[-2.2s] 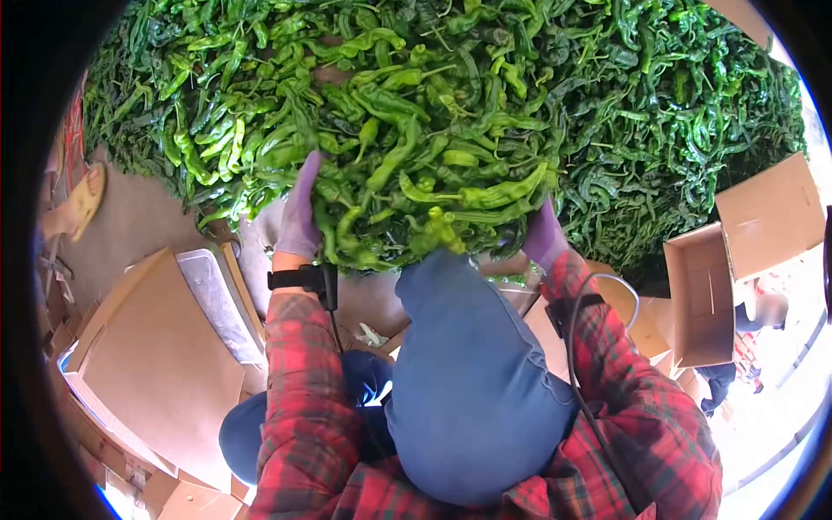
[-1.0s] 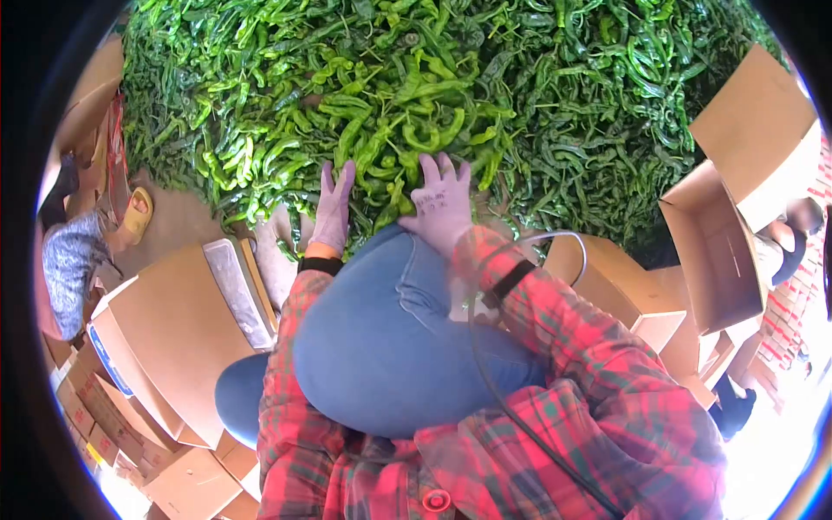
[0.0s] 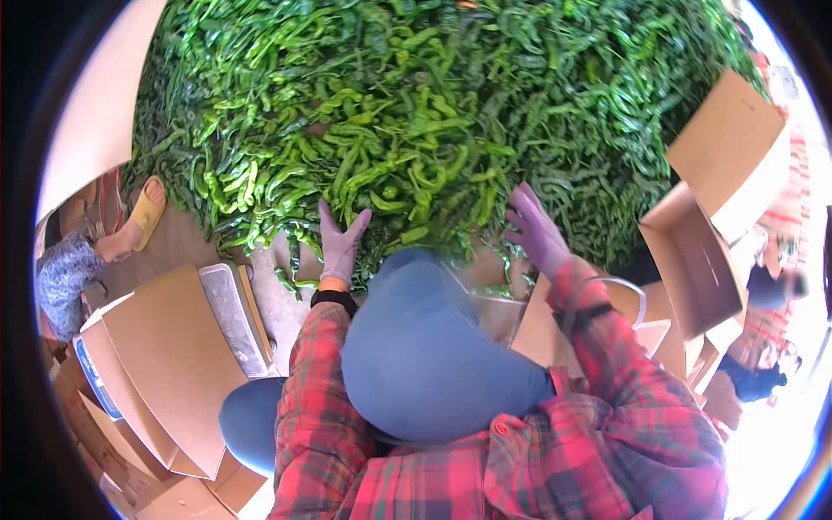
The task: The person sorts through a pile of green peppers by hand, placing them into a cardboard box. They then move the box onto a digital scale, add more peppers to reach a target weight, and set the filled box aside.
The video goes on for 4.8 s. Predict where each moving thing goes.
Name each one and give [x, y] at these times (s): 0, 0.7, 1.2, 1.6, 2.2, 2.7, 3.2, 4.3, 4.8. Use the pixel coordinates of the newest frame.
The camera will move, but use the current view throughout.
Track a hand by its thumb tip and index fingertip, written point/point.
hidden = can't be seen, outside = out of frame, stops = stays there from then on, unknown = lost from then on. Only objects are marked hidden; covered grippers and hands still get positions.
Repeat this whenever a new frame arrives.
bunch of green peppers: hidden hidden hidden hidden [400, 171] [399, 158] [450, 81] [144, 425] hidden
left hand: [367, 215]/[321, 199] [358, 180]/[326, 178] [357, 181]/[325, 181] [346, 177]/[318, 186] [368, 173]/[331, 154] [391, 181]/[359, 165] [457, 163]/[404, 86] [186, 452]/[165, 429] [155, 369]/[149, 325]
right hand: [521, 201]/[519, 190] [429, 162]/[435, 148] [596, 155]/[613, 149] [640, 317]/[653, 284] [437, 167]/[457, 153] [426, 178]/[437, 161] [477, 154]/[494, 114] [122, 434]/[106, 396] [439, 138]/[439, 157]

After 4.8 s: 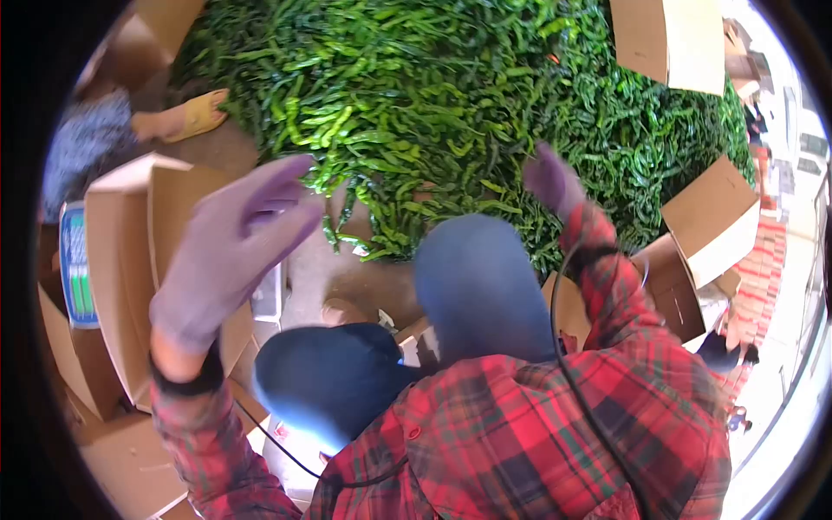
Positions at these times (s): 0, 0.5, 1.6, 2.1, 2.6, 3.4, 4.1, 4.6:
bunch of green peppers: hidden hidden hidden hidden hidden [475, 154] [486, 136] [603, 117]
left hand: [306, 208]/[297, 167] [461, 107]/[431, 78] [474, 142]/[459, 122] [461, 202]/[459, 169] [363, 225]/[369, 227] [455, 134]/[417, 139] [482, 141]/[464, 142] [611, 120]/[596, 103]
right hand: [538, 148]/[530, 160] [529, 175]/[511, 183] [511, 159]/[508, 146] [682, 322]/[681, 317] [549, 195]/[541, 197] [510, 146]/[511, 161] [503, 146]/[505, 155] [615, 152]/[611, 132]

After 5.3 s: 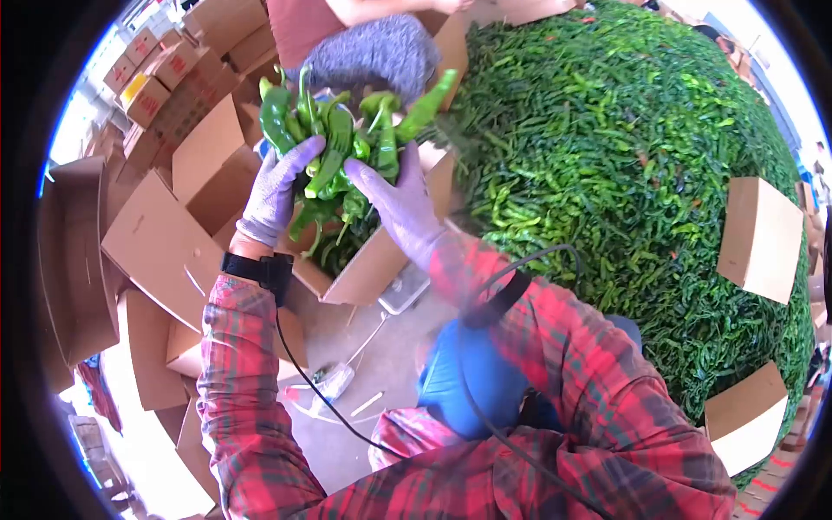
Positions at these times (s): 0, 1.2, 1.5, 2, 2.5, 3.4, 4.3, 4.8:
bunch of green peppers: hidden hidden hidden hidden hidden hidden [608, 291] [663, 273]
left hand: [317, 144]/[326, 128] [604, 224]/[591, 226] [610, 272]/[591, 245] [605, 294]/[599, 274] [589, 311]/[584, 295] [597, 286]/[595, 261] [612, 286]/[597, 269] [665, 283]/[654, 257]
right hand: [357, 169]/[382, 133] [609, 369]/[593, 378] [605, 334]/[603, 338] [642, 286]/[642, 288] [689, 357]/[689, 352] [635, 345]/[627, 353] [596, 315]/[608, 302] [654, 300]/[668, 291]

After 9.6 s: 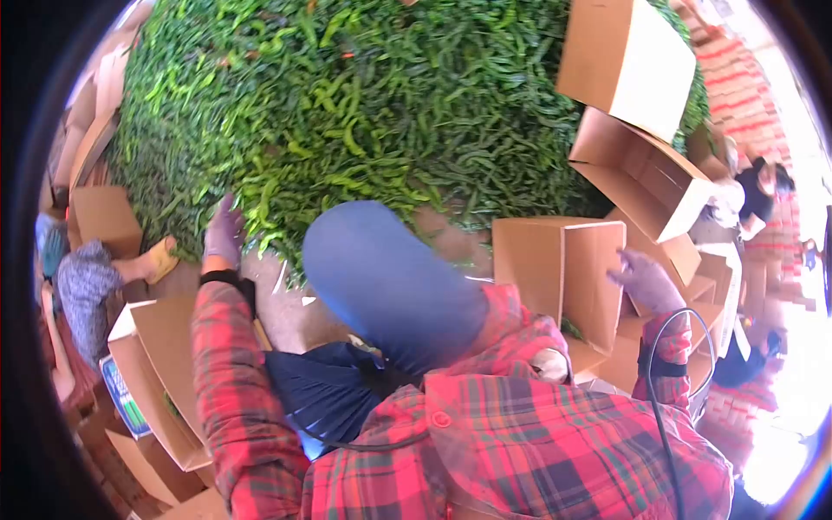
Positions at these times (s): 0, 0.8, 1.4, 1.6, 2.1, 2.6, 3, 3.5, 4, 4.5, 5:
bunch of green peppers: hidden hidden hidden hidden [292, 204] [292, 173] [286, 92] [58, 296] [160, 406] [172, 400] [172, 400]
white plastic strip: hidden hidden hidden hidden hidden hidden hidden [126, 343] [165, 359] [134, 350] outside
left hand: [224, 199]/[229, 199] [284, 241]/[272, 249] [272, 244]/[269, 240] [281, 271]/[278, 293] [259, 226]/[262, 246] [270, 186]/[260, 193] [238, 117]/[225, 122] unknown
right hand: [613, 275]/[621, 257] [251, 223]/[252, 207] [626, 168]/[629, 162] [544, 176]/[545, 146] [255, 188]/[267, 162] [280, 161]/[290, 145] [278, 72]/[287, 58] unknown

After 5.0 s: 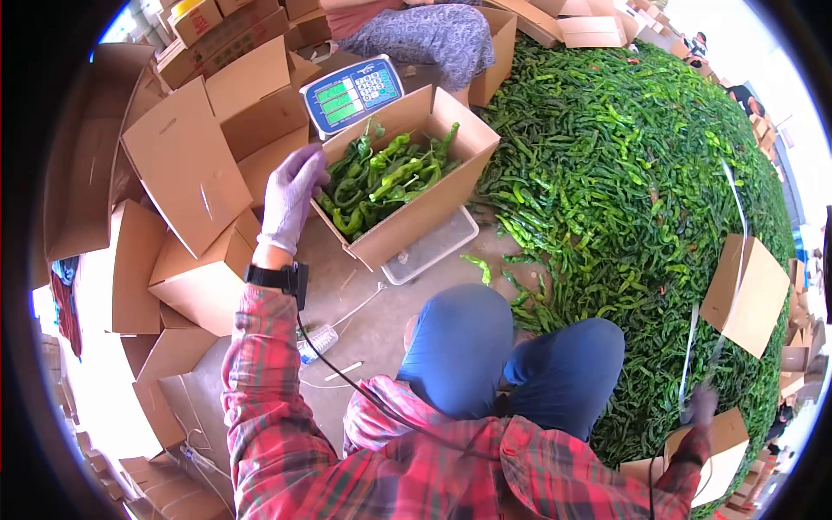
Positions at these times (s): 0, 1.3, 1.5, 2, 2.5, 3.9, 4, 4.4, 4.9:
white plastic strip: [733, 296] hidden hidden [617, 398] stops
bunch of green peppers: hidden hidden hidden hidden hidden [564, 335] [563, 335] [616, 260] [503, 92]
left hand: [315, 156]/[321, 148] [342, 173]/[327, 155] [301, 280]/[295, 270] [518, 233]/[515, 219] [573, 286]/[564, 283] [550, 342]/[573, 330] [552, 341]/[570, 333] [619, 266]/[614, 258] [500, 93]/[495, 97]
right hand: [699, 396]/[700, 393] [628, 333]/[638, 312] [628, 337]/[637, 316] [592, 342]/[622, 317] [594, 329]/[617, 330] [627, 381]/[635, 371] [609, 373]/[617, 361] [606, 384]/[614, 375] [578, 325]/[601, 305]

